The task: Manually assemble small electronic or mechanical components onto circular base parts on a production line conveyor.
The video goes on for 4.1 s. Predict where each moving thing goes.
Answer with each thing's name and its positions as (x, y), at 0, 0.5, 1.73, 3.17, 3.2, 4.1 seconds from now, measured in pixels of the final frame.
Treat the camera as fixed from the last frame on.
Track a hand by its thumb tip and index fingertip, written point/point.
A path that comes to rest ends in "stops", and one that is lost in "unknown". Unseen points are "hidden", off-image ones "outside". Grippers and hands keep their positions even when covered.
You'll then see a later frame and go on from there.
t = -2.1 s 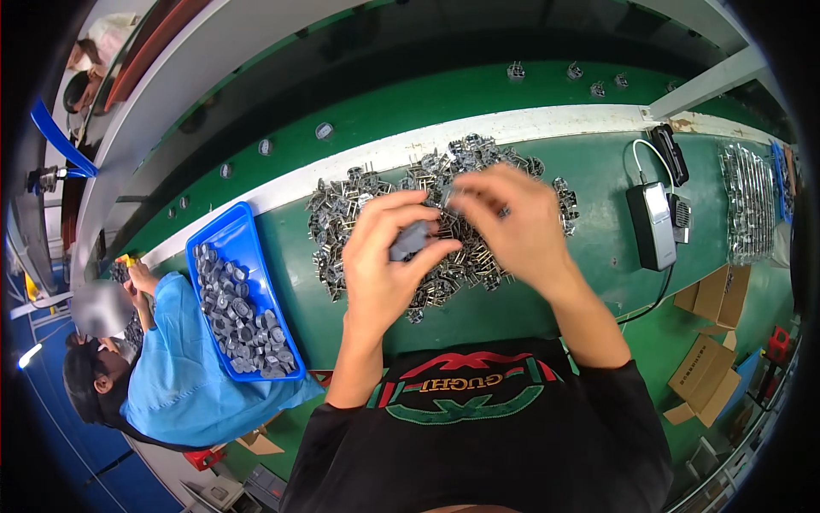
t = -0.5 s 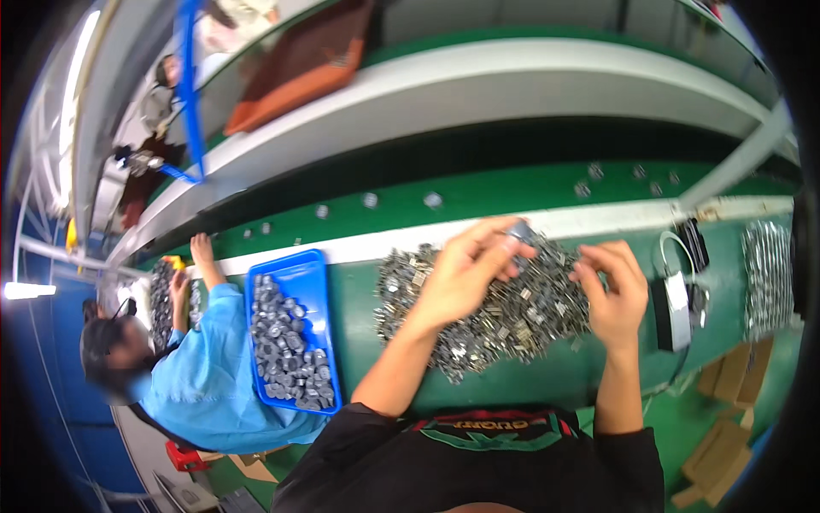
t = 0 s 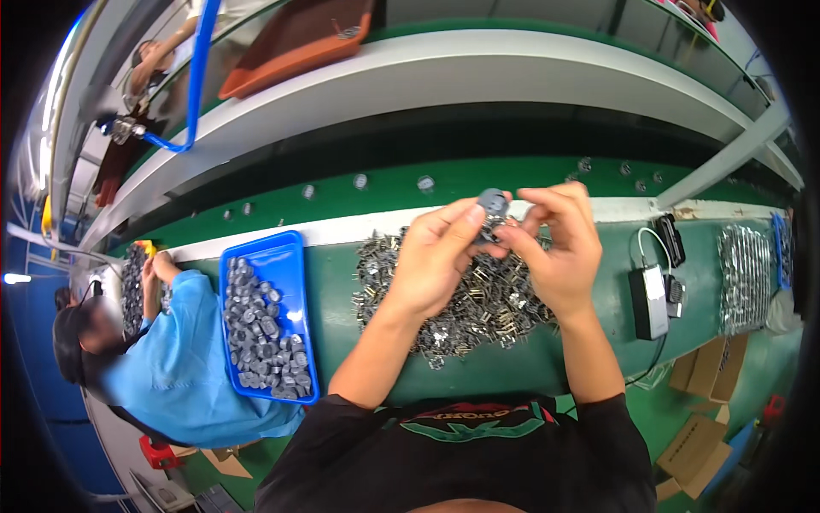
round grey plastic base: (492, 204) (484, 219) (388, 210) (569, 176) stops
round grey plastic base: hidden (492, 241) hidden hidden hidden (504, 211)
metal pronged insert: (493, 228) (502, 221) hidden (568, 175) stops
left hand: (473, 202)/(502, 195) (479, 213)/(494, 202) (428, 210)/(435, 186) (540, 406)/(547, 383) (538, 391)/(546, 370) (483, 221)/(497, 192)
right hand: (504, 224)/(519, 201) (518, 214)/(524, 205) (476, 219)/(480, 192) (532, 222)/(532, 216) (528, 221)/(528, 215) (518, 217)/(523, 200)

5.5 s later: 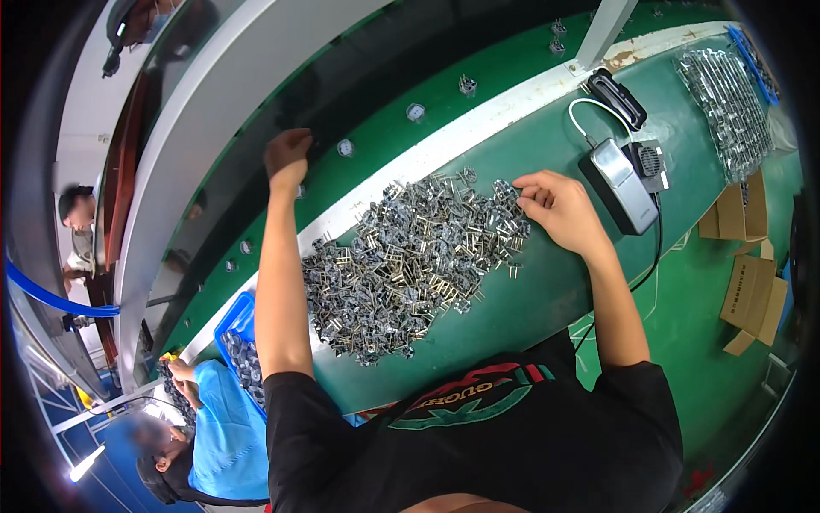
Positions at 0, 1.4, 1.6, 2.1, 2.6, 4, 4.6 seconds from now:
round grey plastic base: (415, 113) (415, 113) (415, 113) (461, 97) (466, 91) (509, 58) (509, 58)
round grey plastic base: (345, 149) (345, 149) (345, 149) (345, 149) (345, 149) (440, 120) (450, 114)
metal pronged insert: (516, 192) (527, 143) (491, 104) (461, 80) (465, 79) (509, 57) (509, 57)
left hand: (307, 136)/(305, 130) (508, 210)/(496, 176) (454, 133)/(435, 113) (461, 102)/(450, 88) (463, 98)/(455, 82) (440, 131)/(427, 114) (437, 123)/(425, 105)
right hand: (527, 204)/(520, 185) (531, 142)/(521, 133) (493, 104)/(488, 99) (466, 79)/(465, 77) (471, 78)/(473, 75) (440, 107)/(441, 104) (449, 107)/(445, 97)

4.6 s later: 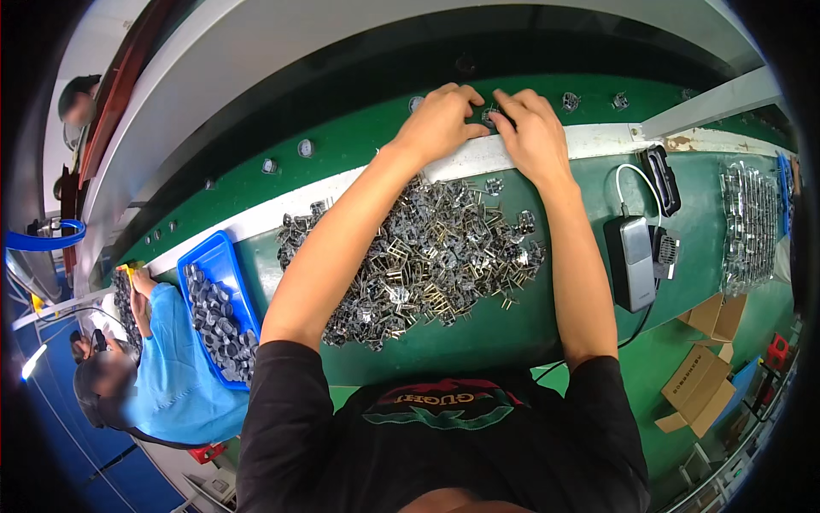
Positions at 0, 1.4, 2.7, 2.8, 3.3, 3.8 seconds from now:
round grey plastic base: (306, 147) (306, 147) (293, 165) stops
round grey plastic base: (269, 165) (269, 165) hidden hidden hidden (299, 158)
left hand: (479, 125)/(474, 101) (443, 122)/(427, 99) (383, 135)/(376, 119) (385, 135)/(378, 118) (347, 129)/(343, 103) (343, 146)/(343, 123)
right hand: (500, 114)/(499, 103) (473, 108)/(480, 99) (384, 114)/(387, 111) (390, 114)/(390, 111) (473, 115)/(477, 101) (532, 219)/(539, 212)

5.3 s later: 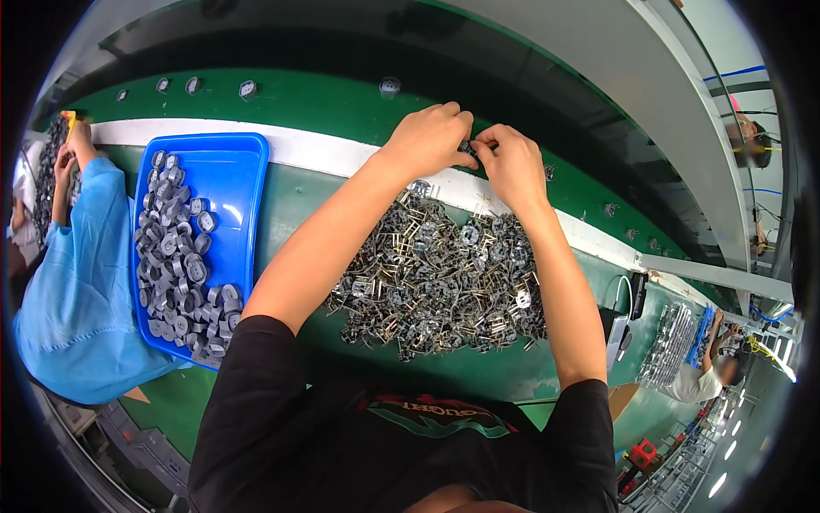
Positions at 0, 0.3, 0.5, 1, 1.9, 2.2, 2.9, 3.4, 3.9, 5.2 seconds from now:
round grey plastic base: (389, 87) (401, 90) (407, 92) (414, 102) (411, 113) (417, 116) (470, 139) stops
round grey plastic base: (247, 88) (247, 88) (247, 88) (247, 88) (247, 88) (247, 88) (286, 94) (315, 100) (323, 108) (343, 116)
metal pronged insert: hidden hidden hidden (523, 220) (425, 111) (429, 117) (475, 139) stops
metal pronged insert: hidden hidden hidden hidden hidden hidden hidden (437, 165) (368, 107) (379, 115)
left hand: (468, 163)/(458, 136) (466, 133)/(456, 106) (409, 86)/(401, 63) (420, 113)/(422, 87) (438, 129)/(428, 106) (441, 132)/(432, 108) (337, 72)/(325, 52) (342, 111)/(332, 85) (366, 120)/(346, 106) (320, 105)/(322, 71)
right hand: (476, 145)/(482, 143) (494, 156)/(503, 151) (495, 211)/(508, 203) (530, 234)/(516, 210) (450, 110)/(455, 108) (451, 113)/(454, 112) (435, 185)/(437, 171) (445, 171)/(430, 161) (376, 100)/(380, 95) (408, 182)/(395, 177)

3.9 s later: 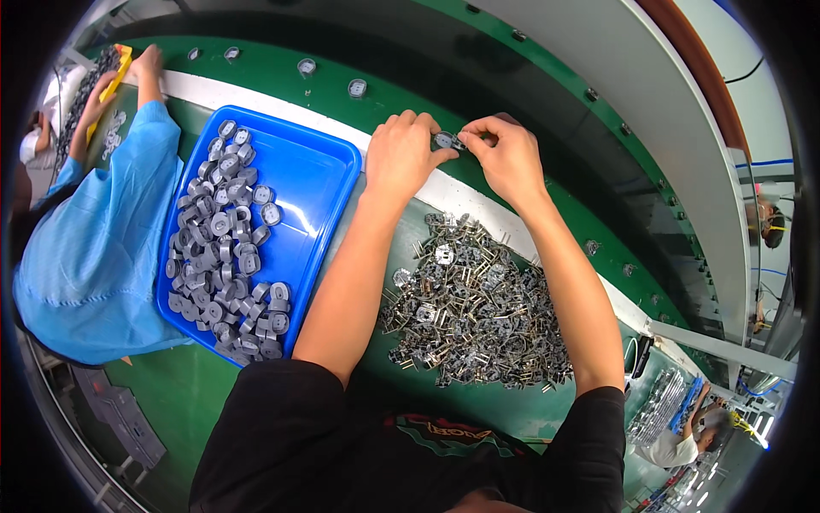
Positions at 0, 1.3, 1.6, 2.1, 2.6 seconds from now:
round grey plastic base: (443, 140) (476, 159) stops
round grey plastic base: (357, 88) hidden (420, 119) (430, 125) (432, 129)
metal pronged insert: hidden hidden (479, 196) (467, 165) (455, 136)
left hand: (447, 152)/(430, 133) (406, 126)/(416, 93) (413, 129)/(420, 98) (427, 136)/(425, 107) (437, 143)/(433, 110)
right hand: (464, 138)/(468, 133) (480, 223)/(468, 215) (492, 206)/(472, 183) (461, 179)/(457, 165) (460, 144)/(461, 136)

